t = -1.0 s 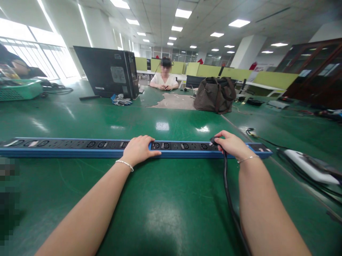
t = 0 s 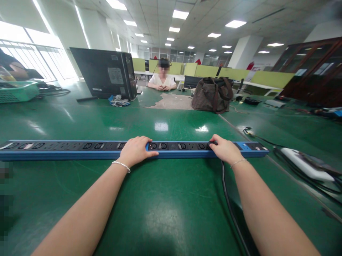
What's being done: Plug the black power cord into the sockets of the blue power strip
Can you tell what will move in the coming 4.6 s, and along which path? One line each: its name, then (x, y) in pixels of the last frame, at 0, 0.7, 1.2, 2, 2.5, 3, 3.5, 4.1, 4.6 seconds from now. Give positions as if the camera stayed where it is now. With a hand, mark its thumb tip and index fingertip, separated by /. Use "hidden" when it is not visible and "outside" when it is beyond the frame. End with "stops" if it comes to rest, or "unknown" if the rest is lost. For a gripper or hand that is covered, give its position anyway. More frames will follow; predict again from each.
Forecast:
black power cord with plug: (212, 144) (213, 145) (214, 145) (215, 143) (233, 139) (244, 143) (239, 144) stops
right hand: (211, 144)/(210, 144) (211, 145)/(210, 143) (211, 145)/(210, 143) (213, 144)/(212, 141) (233, 138)/(232, 136) (245, 142)/(245, 140) (238, 143)/(237, 142) (236, 144)/(233, 142) (236, 144)/(233, 142)

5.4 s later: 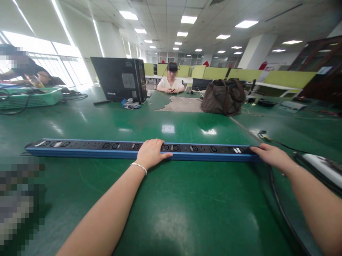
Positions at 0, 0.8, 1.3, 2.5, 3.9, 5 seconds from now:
black power cord with plug: (253, 149) (255, 149) hidden (263, 148) (261, 148) (265, 147)

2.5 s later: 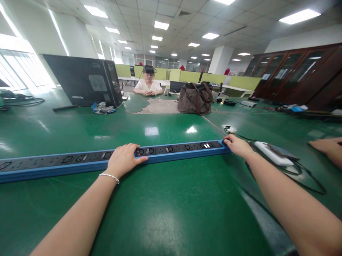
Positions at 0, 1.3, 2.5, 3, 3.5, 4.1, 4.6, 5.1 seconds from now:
black power cord with plug: (226, 141) (225, 141) (228, 139) (221, 140) stops
right hand: (225, 141)/(224, 141) (224, 140)/(225, 141) (229, 138)/(228, 138) (221, 139)/(219, 140) (220, 139)/(219, 140) (217, 141)/(217, 141) stops

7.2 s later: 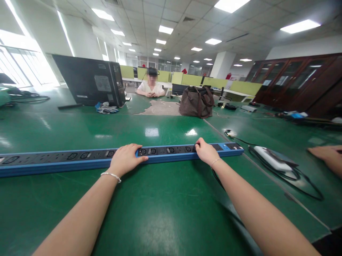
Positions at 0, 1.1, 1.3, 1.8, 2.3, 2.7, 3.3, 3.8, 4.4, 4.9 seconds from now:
black power cord with plug: (197, 146) (196, 146) (196, 147) (199, 145) (182, 146) (166, 147) (164, 146) (164, 146) (164, 148) (162, 148)

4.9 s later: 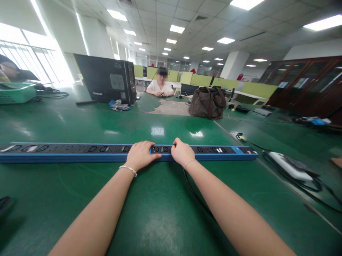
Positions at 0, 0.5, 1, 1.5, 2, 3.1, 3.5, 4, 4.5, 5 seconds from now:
black power cord with plug: (174, 146) (173, 146) (173, 146) (175, 146) (175, 147) (209, 146) (209, 147) (208, 148) (210, 146) (230, 140)
left hand: (160, 154)/(154, 145) (151, 156)/(146, 142) (148, 156)/(143, 143) stops
right hand: (174, 147)/(173, 146) (174, 147)/(172, 146) (173, 147)/(173, 147) (175, 147)/(173, 146) (174, 147)/(173, 145) (209, 143)/(209, 145) (209, 146)/(208, 147) (208, 147)/(208, 148) (209, 147)/(209, 147) (230, 139)/(228, 140)

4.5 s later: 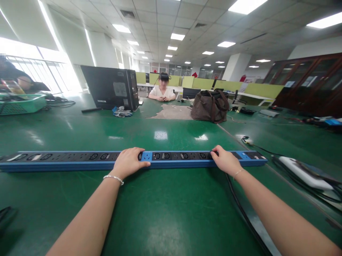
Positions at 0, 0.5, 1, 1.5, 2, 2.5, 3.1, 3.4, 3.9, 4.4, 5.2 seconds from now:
black power cord with plug: (213, 152) (234, 145) (239, 151) (237, 153) (237, 153) (237, 153) (240, 150) (255, 149) (247, 152) (243, 153) (244, 153)
right hand: (212, 153)/(213, 153) (234, 144)/(233, 145) (239, 151)/(237, 152) (236, 152)/(236, 153) (236, 152)/(236, 153) (236, 152)/(235, 153) (241, 149)/(239, 149) (256, 149)/(254, 149) (248, 150)/(246, 151) (243, 152)/(243, 153) (244, 152)/(243, 154)

